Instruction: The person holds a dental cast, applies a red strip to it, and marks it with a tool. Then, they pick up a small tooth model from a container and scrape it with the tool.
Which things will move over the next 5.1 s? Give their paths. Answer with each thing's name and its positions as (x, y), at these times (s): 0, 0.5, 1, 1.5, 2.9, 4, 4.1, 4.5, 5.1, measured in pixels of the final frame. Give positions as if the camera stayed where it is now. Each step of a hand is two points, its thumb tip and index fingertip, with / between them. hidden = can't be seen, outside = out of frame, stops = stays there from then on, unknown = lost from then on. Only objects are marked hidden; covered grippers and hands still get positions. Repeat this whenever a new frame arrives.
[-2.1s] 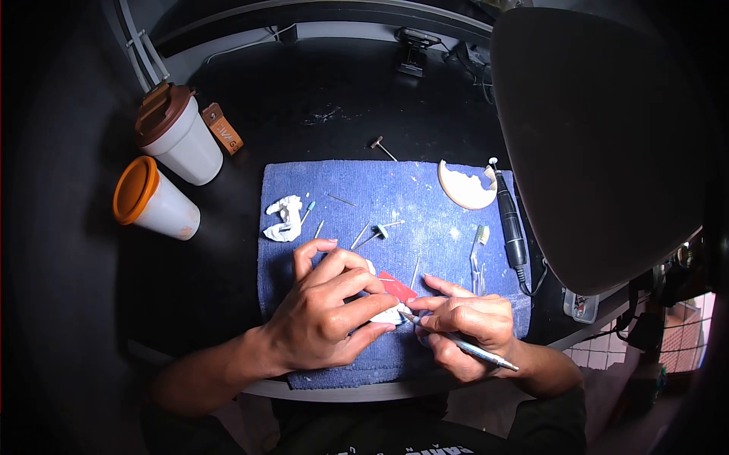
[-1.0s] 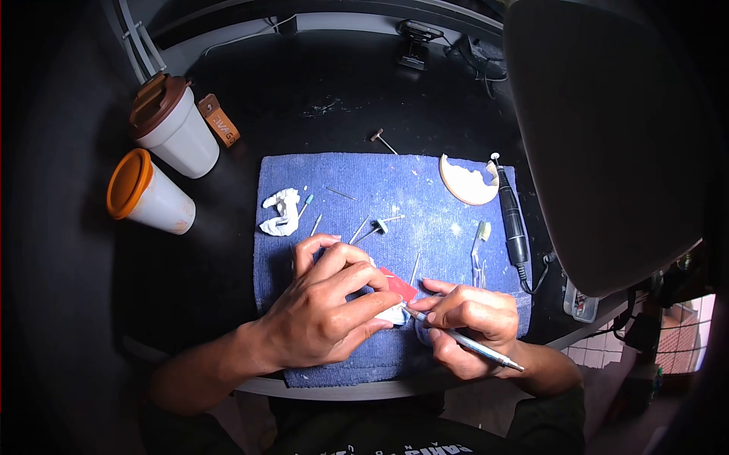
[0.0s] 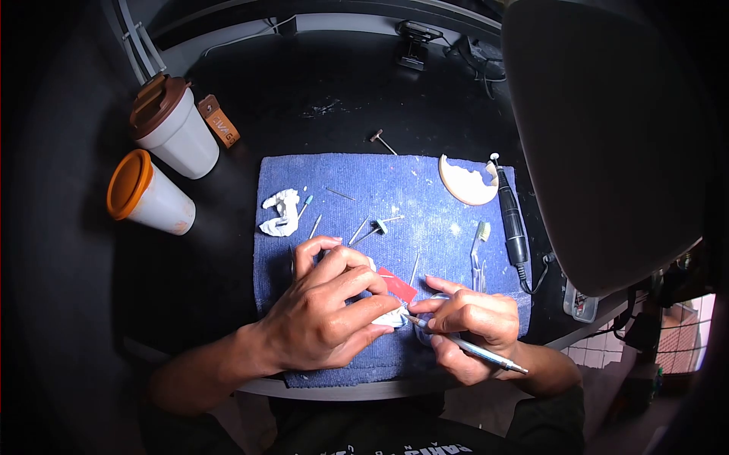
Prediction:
silver and blue mechanical pencil: (467, 345) (459, 354) (460, 351) hidden (459, 358) (458, 358) (460, 358) (460, 355) (459, 341)
left hand: (385, 332)/(392, 309) (384, 336)/(390, 315) (385, 336)/(389, 314) (385, 335)/(390, 313) (383, 341)/(389, 320) (383, 341)/(389, 320) (383, 341)/(389, 320) (382, 340)/(390, 317) (376, 320)/(381, 296)

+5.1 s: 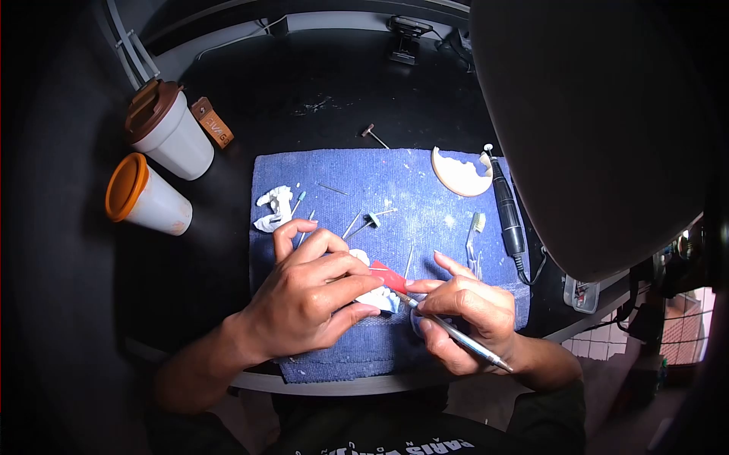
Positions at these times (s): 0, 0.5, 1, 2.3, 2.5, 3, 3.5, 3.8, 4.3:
white and blue dental cast: (377, 299) (382, 304) (385, 313) stops
silver and blue mechanical pencil: (453, 332) (466, 333) (464, 342) stops
left hand: (371, 313)/(374, 289) (376, 321)/(381, 294) (379, 324)/(387, 299) (381, 329)/(388, 303) stops
right hand: (430, 324)/(424, 311) (431, 323)/(435, 317) (426, 329)/(434, 329) stops

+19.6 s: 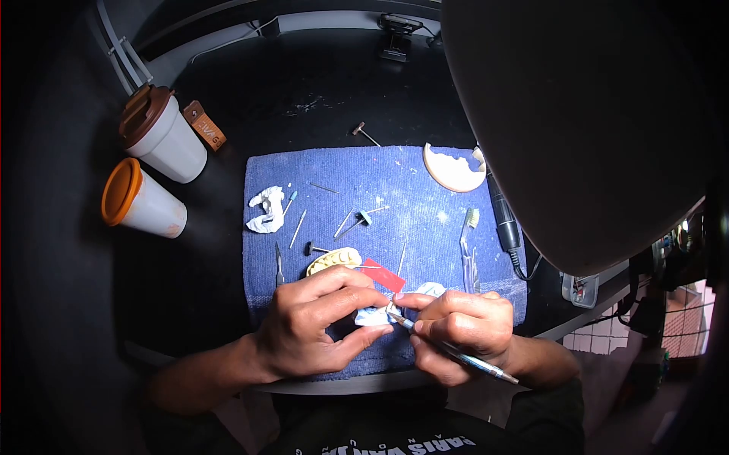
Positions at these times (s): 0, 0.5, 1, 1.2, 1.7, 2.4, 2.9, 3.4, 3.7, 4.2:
silver and blue mechanical pencil: (453, 349) (454, 349) (461, 348) (469, 341) (466, 342) (462, 347) (462, 350) (466, 347) (465, 346) (468, 326)
right hand: (417, 331)/(423, 330) (416, 333)/(424, 331) (425, 335)/(429, 331) (431, 333)/(429, 323) (426, 333)/(431, 331) (421, 336)/(429, 334) (421, 336)/(430, 335) (427, 334)/(432, 334) (428, 334)/(431, 332) (412, 326)/(419, 303)

